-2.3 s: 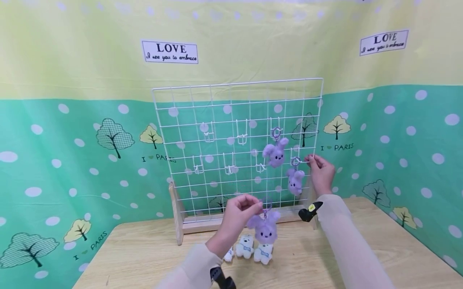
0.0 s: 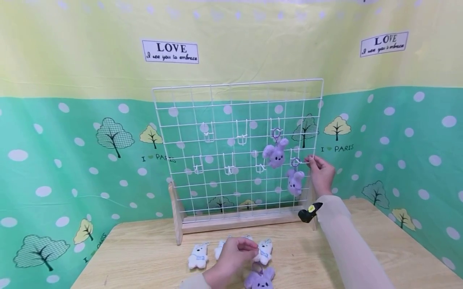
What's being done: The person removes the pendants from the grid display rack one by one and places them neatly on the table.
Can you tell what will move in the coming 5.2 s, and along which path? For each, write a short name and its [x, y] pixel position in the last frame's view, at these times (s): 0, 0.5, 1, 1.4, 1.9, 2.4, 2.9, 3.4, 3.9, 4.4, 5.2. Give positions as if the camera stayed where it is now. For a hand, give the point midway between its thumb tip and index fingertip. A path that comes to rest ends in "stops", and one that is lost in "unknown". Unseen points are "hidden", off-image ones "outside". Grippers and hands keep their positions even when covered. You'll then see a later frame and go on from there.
purple plush bunny keychain: [276, 155] [276, 155] [276, 155] [276, 155] [277, 154] [278, 155] [280, 152] [284, 154] [273, 171] [251, 212] [239, 285]
left hand: [256, 254] [259, 196] [268, 153] [269, 139] [273, 137] [275, 136] [276, 132] [281, 130] [268, 146] [243, 188] [226, 276]

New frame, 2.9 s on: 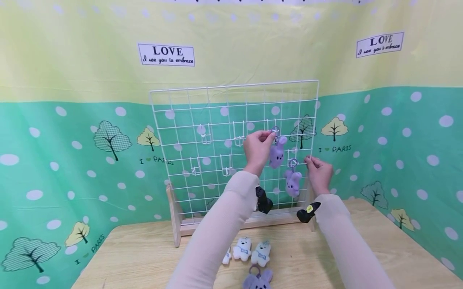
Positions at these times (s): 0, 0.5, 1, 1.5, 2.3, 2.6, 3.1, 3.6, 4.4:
purple plush bunny keychain: [277, 153] [281, 155] [269, 172] [246, 214] [234, 287] [232, 286] stops
left hand: [272, 133] [277, 131] [264, 147] [239, 190] [222, 278] [225, 281] [232, 270] [232, 261] [271, 190]

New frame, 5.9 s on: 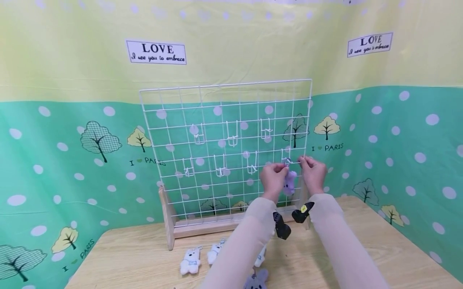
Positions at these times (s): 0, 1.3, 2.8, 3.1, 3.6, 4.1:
purple plush bunny keychain: [290, 184] [290, 187] [214, 258] [197, 282] outside [202, 283]
left hand: [286, 166] [286, 169] [203, 241] [186, 266] [183, 283] [193, 273]

